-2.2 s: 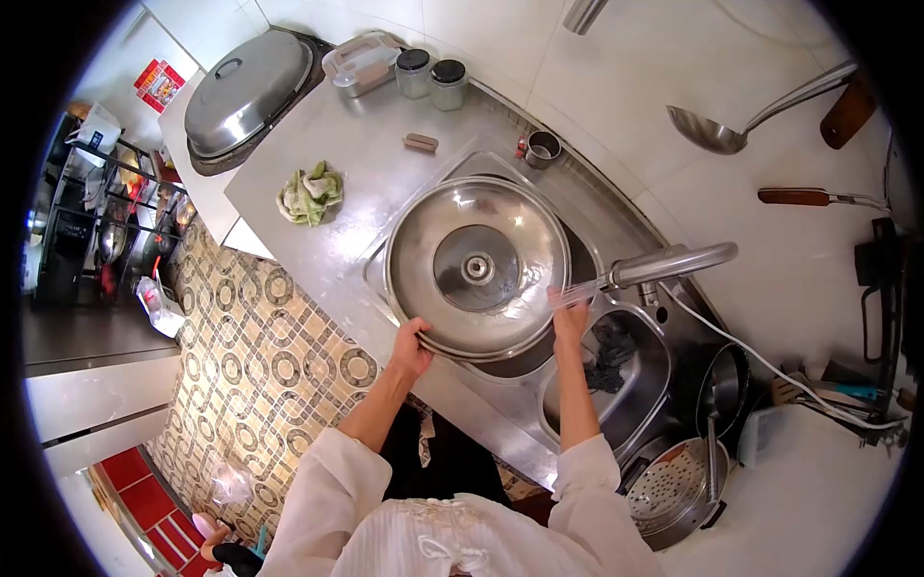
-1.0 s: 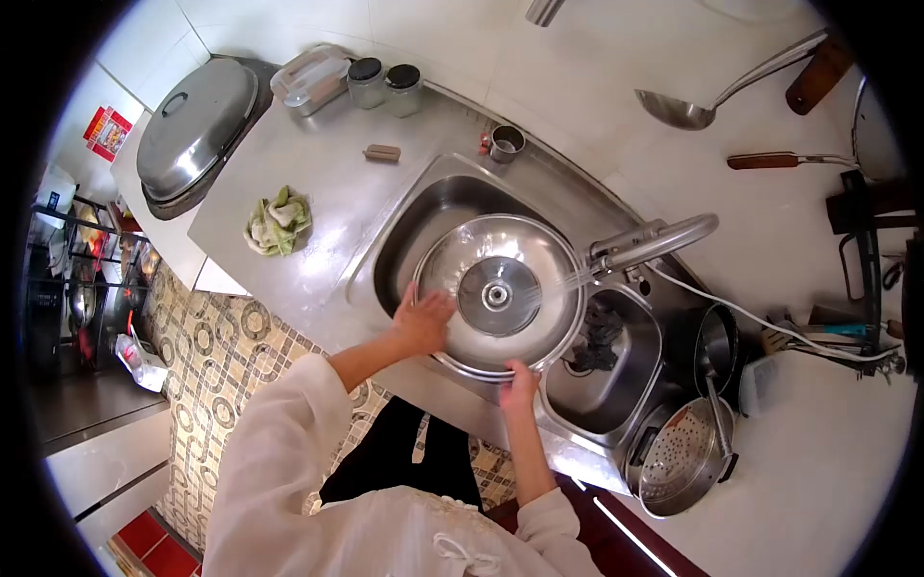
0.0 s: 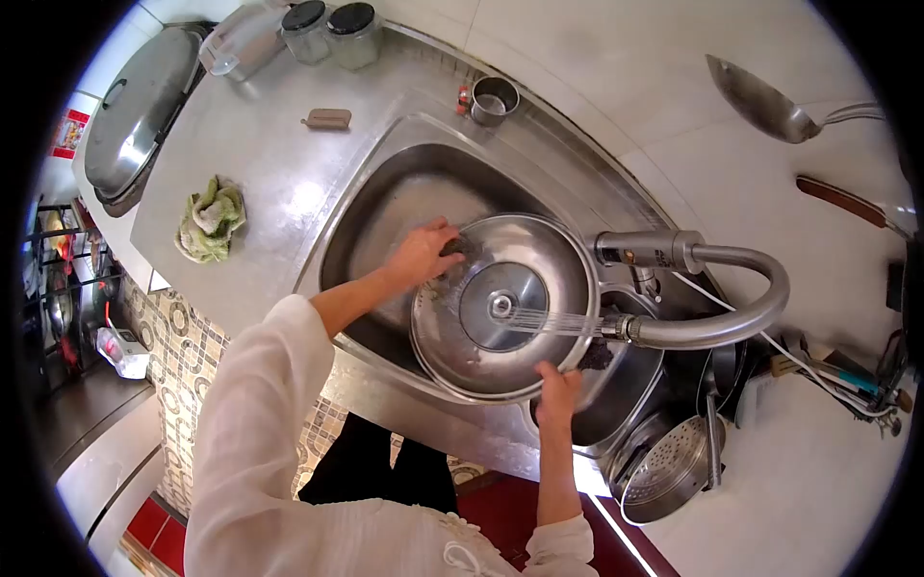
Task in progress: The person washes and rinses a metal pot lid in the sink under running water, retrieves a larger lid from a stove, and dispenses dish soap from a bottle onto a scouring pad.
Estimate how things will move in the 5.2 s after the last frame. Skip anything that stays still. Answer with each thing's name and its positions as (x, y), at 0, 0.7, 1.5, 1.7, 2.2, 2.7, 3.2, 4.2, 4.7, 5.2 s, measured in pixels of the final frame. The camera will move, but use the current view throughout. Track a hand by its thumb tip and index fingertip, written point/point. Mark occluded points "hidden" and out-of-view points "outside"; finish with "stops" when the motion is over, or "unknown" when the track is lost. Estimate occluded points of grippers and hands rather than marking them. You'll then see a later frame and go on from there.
steel pot lid with glass center: (502, 306) (492, 300) (492, 298) (489, 303) (492, 303) (493, 301) (494, 299) (413, 315) (482, 291) (424, 297)
left hand: (453, 255)/(451, 229) (514, 335)/(541, 317) (511, 345)/(526, 330) (512, 345)/(530, 326) (501, 314)/(516, 288) (496, 260)/(499, 244) (418, 330)/(435, 319) (326, 328)/(331, 323) (396, 335)/(398, 333) (330, 338)/(336, 322)
right hand: (539, 367)/(546, 355) (546, 346)/(562, 332) (543, 336)/(557, 323) (545, 337)/(558, 325) (541, 342)/(554, 328) (548, 336)/(555, 328) (555, 335)/(563, 321) (512, 324)/(526, 308) (618, 326)/(608, 321) (661, 289)/(643, 281)

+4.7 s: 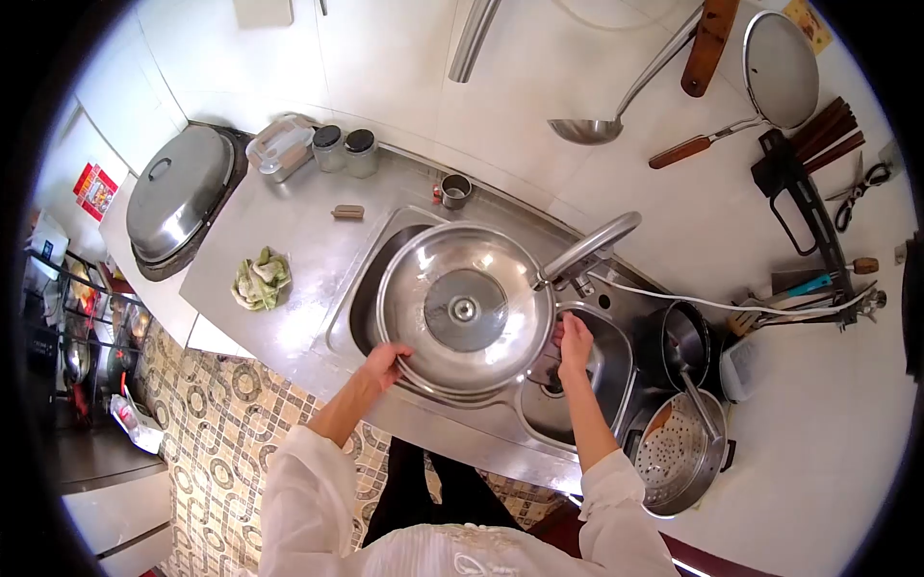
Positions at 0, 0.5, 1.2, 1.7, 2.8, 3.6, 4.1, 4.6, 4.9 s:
steel pot lid with glass center: (463, 309) (423, 290) (403, 270) (383, 304) (476, 430) (688, 463) (665, 447) stops
left hand: (407, 351)/(409, 350) (368, 318)/(371, 313) (347, 315)/(347, 319) (326, 337)/(322, 338) (385, 440)/(393, 433) (513, 442)/(510, 428) (344, 475)/(348, 466) (229, 512)/(245, 514) (220, 544)/(227, 541)
right hand: (565, 314)/(559, 316) (595, 287)/(578, 283) (576, 292)/(563, 296) (517, 344)/(507, 355) (511, 468)/(511, 476) (685, 506)/(683, 504) (656, 480)/(652, 475) (552, 477)/(549, 475) (474, 453)/(474, 453)

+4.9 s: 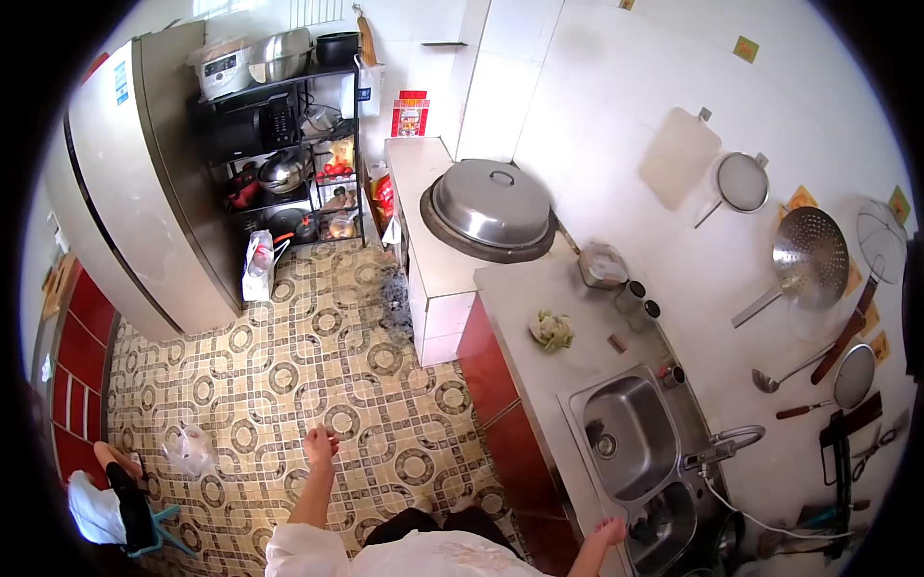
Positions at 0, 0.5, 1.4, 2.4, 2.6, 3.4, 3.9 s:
large domed metal lid with black handle: (492, 202) (492, 202) (492, 202) (494, 201) (495, 183) (382, 197) (332, 238)
left hand: (322, 425)/(330, 431) (288, 377)/(295, 384) (467, 187)/(467, 191) (510, 172)/(503, 171) (506, 147)/(498, 148) (378, 136)/(370, 142) (300, 198)/(296, 207)
right hand: (614, 518)/(614, 518) (586, 421)/(593, 421) (583, 395)/(583, 396) (558, 400)/(556, 403) (558, 407)/(557, 410) (588, 358)/(590, 358) (445, 235)/(445, 238)

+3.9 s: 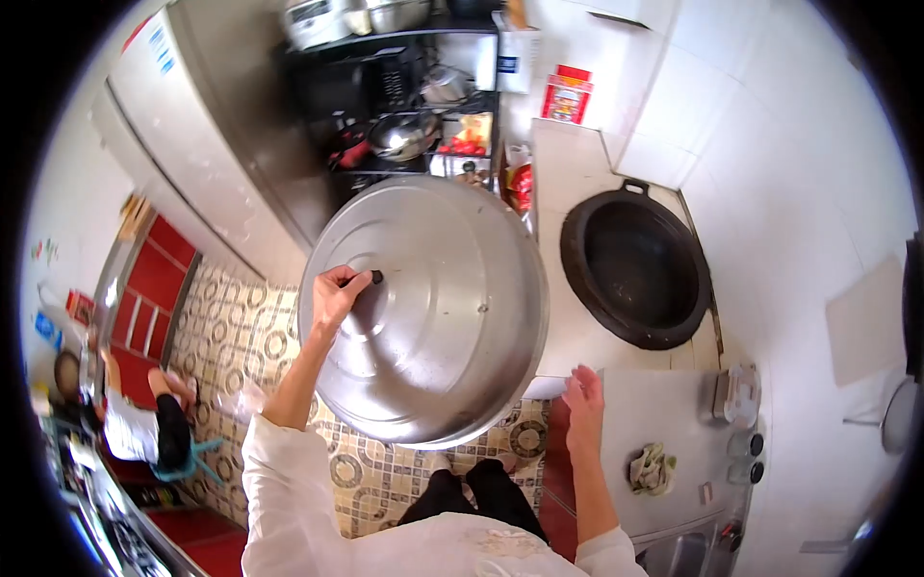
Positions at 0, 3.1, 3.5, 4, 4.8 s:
large domed metal lid with black handle: (423, 309) hidden hidden hidden outside
steel wool scouring pad: (634, 557) (634, 557) (634, 557) (646, 564) outside
left hand: (367, 276)/(362, 288) outside (652, 571)/(659, 570) (651, 573)/(652, 567) outside

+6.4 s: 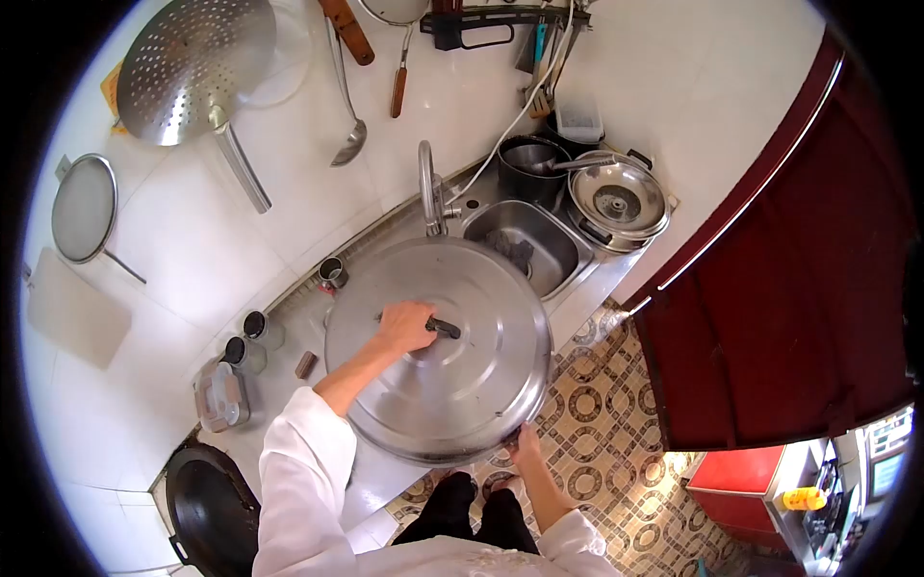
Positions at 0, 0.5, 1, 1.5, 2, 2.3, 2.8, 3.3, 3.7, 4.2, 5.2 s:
steel wool scouring pad: hidden hidden (418, 291) (501, 306) (753, 460) (796, 504) (817, 493) stops
left hand: (431, 331)/(429, 321) (419, 313)/(414, 297) (412, 272)/(421, 265) (504, 289)/(512, 289) (760, 450)/(757, 455) (804, 495)/(802, 499) (817, 496)/(819, 487) stops
right hand: (525, 420)/(514, 419) (511, 415)/(500, 414) (593, 498)/(586, 488) outside outside (787, 573)/(787, 569) (840, 489)/(837, 490) (831, 476)/(820, 481) stops

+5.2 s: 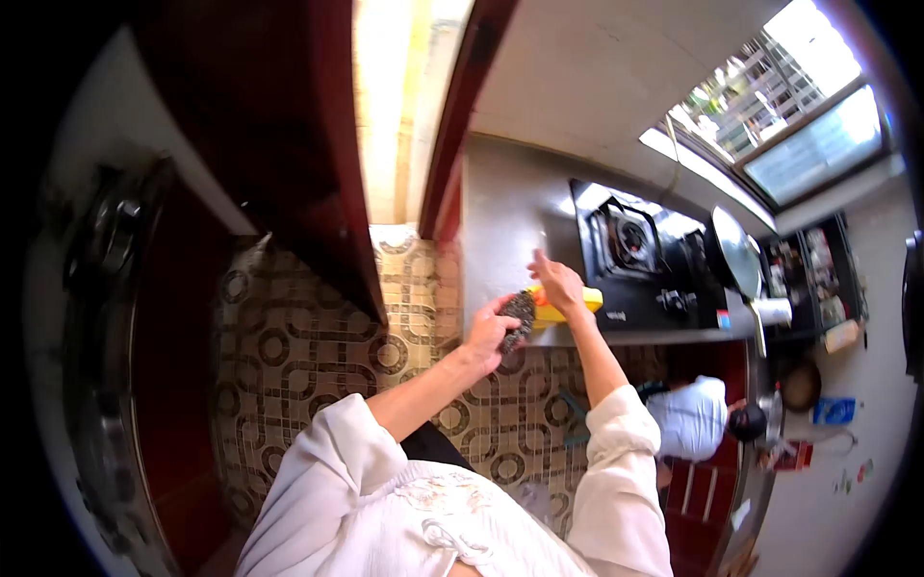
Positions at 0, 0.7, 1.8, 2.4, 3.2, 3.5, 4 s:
large domed metal lid with black handle: (77, 460) (77, 460) (77, 460) (77, 460) hidden hidden (110, 492)
steel wool scouring pad: (517, 316) (483, 346) (176, 571) outside hidden hidden hidden
left hand: (519, 320)/(520, 297) (488, 348)/(487, 317) (176, 574)/(166, 562) outside/(140, 575) unknown
right hand: (541, 254)/(533, 271) (511, 266)/(508, 242) (135, 440)/(132, 429) (66, 418)/(67, 411) unknown

